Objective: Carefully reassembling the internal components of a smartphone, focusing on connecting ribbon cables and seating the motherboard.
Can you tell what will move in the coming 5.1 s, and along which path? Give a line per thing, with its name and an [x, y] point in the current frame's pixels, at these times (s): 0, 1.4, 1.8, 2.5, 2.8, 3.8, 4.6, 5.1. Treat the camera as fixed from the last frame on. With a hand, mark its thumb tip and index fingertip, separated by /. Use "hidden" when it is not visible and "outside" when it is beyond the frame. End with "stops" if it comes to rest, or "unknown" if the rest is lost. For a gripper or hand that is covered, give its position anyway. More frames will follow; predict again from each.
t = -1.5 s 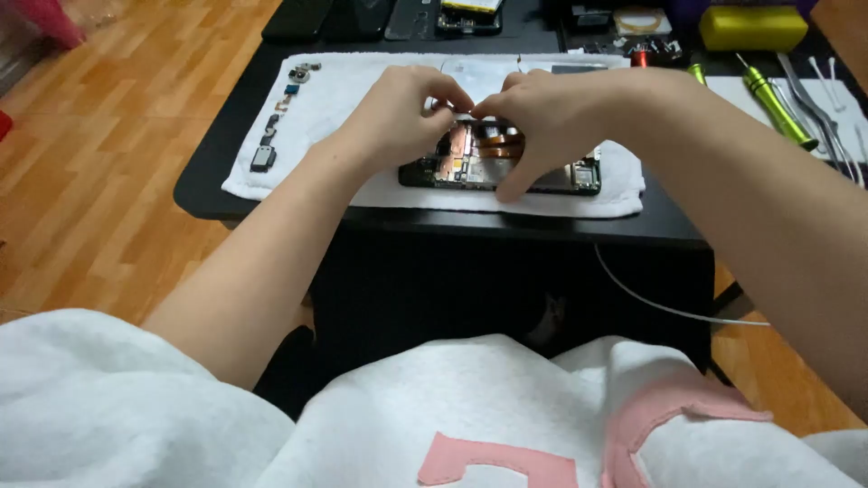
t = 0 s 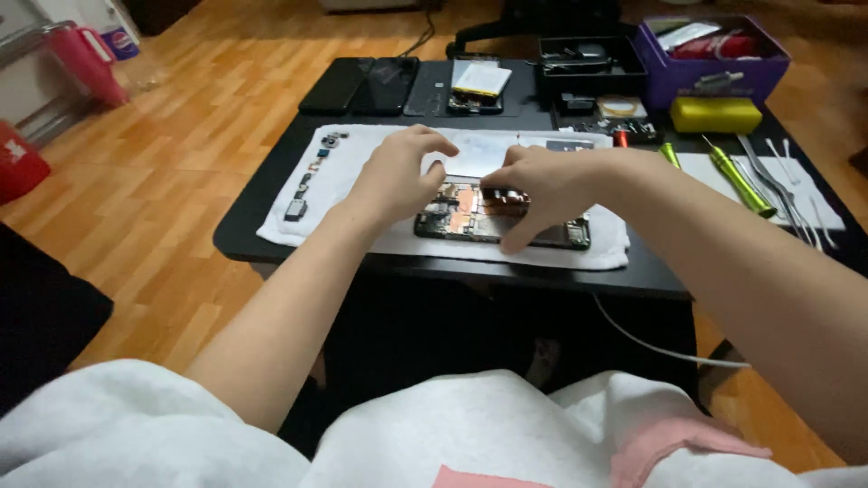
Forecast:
left hand: [439, 164]/[456, 154] [420, 167]/[440, 141] [420, 167]/[440, 142] [425, 173]/[439, 142] [422, 170]/[444, 143] [426, 181]/[447, 149] [427, 180]/[451, 140] [427, 176]/[451, 141]

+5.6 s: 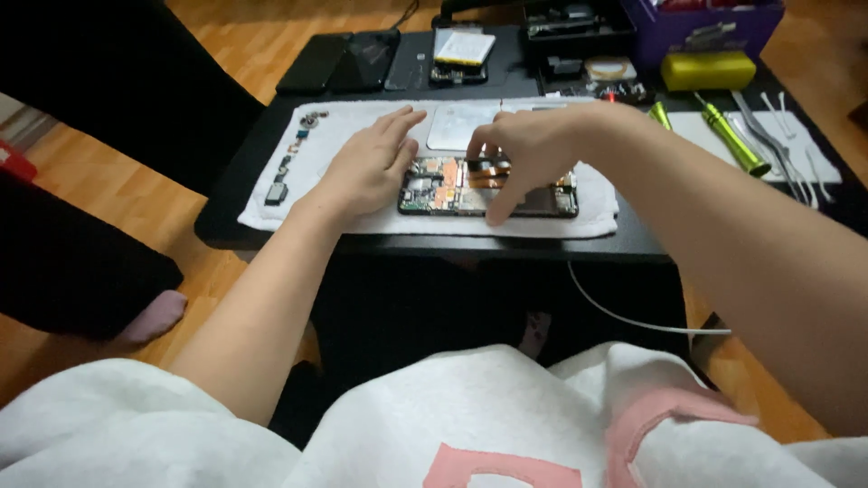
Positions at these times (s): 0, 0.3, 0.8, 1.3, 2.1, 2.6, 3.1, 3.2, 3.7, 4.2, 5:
small blue module with copper flex cable: [298, 141] [299, 141] [301, 141] [302, 142] [329, 95] [445, 168] [444, 173] [437, 165] [312, 143] stops
left hand: [415, 138]/[424, 113] [364, 106]/[379, 84] [300, 137]/[297, 123] [293, 141]/[283, 127] [334, 96]/[323, 79] [444, 181]/[436, 164] [448, 184]/[433, 176] [442, 176]/[428, 165] [316, 142]/[304, 130] [359, 109]/[355, 102] [488, 181]/[472, 152]
right hand: [489, 229]/[478, 157] [489, 235]/[477, 156] [488, 229]/[479, 154] [489, 202]/[489, 155] [479, 154]/[468, 153] [484, 187]/[468, 192] [483, 194]/[470, 196] [486, 191]/[473, 192] [488, 182]/[474, 186] [490, 181]/[485, 166] [483, 220]/[498, 155]

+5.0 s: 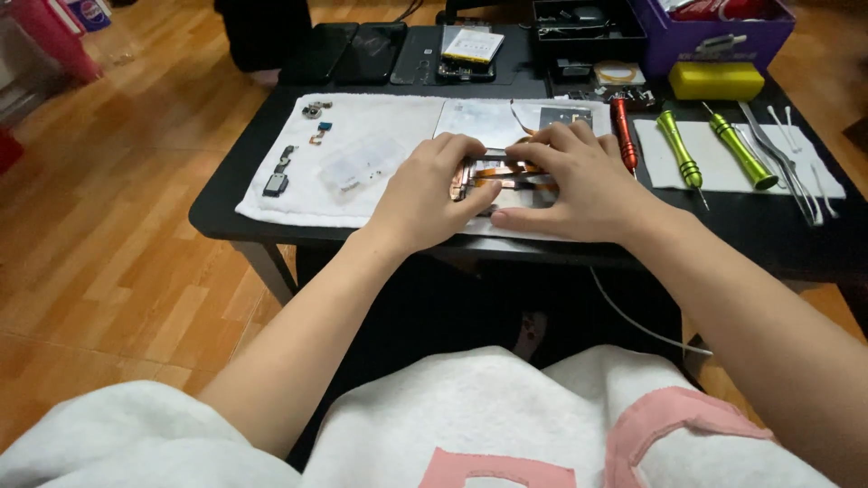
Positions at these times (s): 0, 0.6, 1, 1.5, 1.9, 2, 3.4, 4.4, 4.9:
right hand: [492, 222]/[508, 155] [490, 220]/[508, 159] [490, 219]/[509, 160] [491, 212]/[509, 161] [489, 211]/[509, 162] [490, 209]/[510, 162] [479, 212]/[513, 169] [617, 151]/[607, 105] [583, 181]/[581, 142]

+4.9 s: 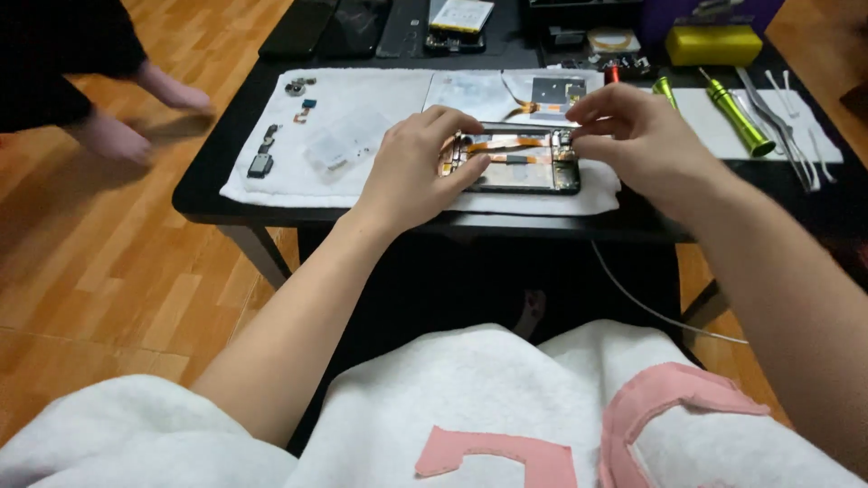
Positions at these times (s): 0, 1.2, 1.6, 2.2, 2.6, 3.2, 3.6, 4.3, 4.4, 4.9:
left hand: [487, 160]/[482, 133] [442, 145]/[461, 102] [453, 146]/[468, 110] [444, 142]/[462, 96] [442, 151]/[489, 92] [446, 147]/[483, 89] [445, 156]/[485, 73] [437, 150]/[474, 69] [438, 149]/[477, 69] [444, 157]/[478, 81]
right hand: [572, 153]/[570, 113] [572, 154]/[590, 164] [573, 160]/[589, 169] [573, 155]/[594, 174] [562, 149]/[583, 170] [565, 161]/[586, 172] [567, 166]/[600, 165] [570, 171]/[616, 174] stops

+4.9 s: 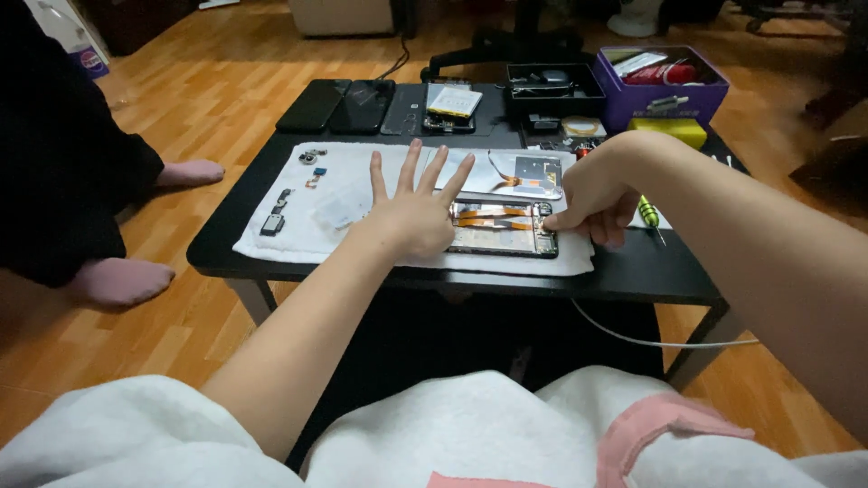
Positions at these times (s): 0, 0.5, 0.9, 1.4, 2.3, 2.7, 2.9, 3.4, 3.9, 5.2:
left hand: [438, 221]/[468, 158] [437, 218]/[474, 148] [439, 222]/[476, 152] [448, 219]/[479, 154] [439, 218]/[488, 166] [440, 218]/[489, 166] [439, 216]/[485, 164] stops

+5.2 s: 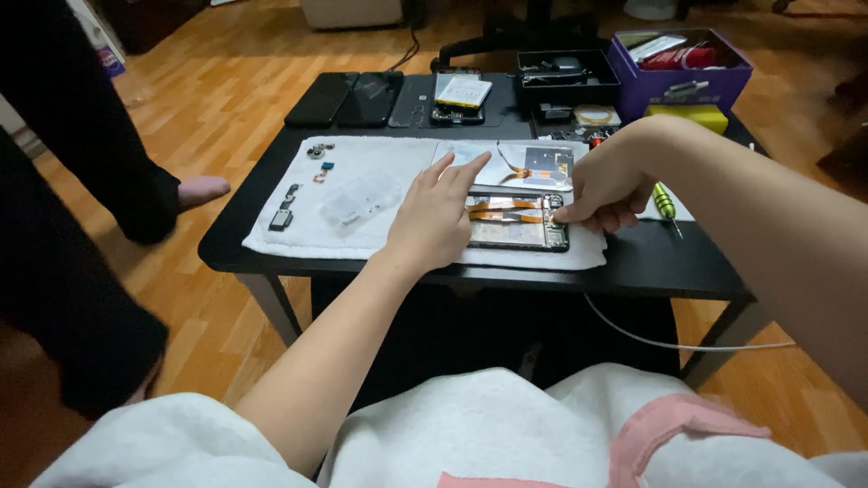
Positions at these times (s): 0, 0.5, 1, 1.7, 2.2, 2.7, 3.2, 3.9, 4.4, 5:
left hand: [450, 207]/[486, 158] [451, 208]/[485, 155] [451, 209]/[487, 149] [457, 209]/[501, 156] [449, 209]/[478, 165] [448, 203]/[478, 159] [442, 209]/[481, 156] [446, 206]/[476, 138] [453, 207]/[480, 136] [450, 206]/[476, 143]

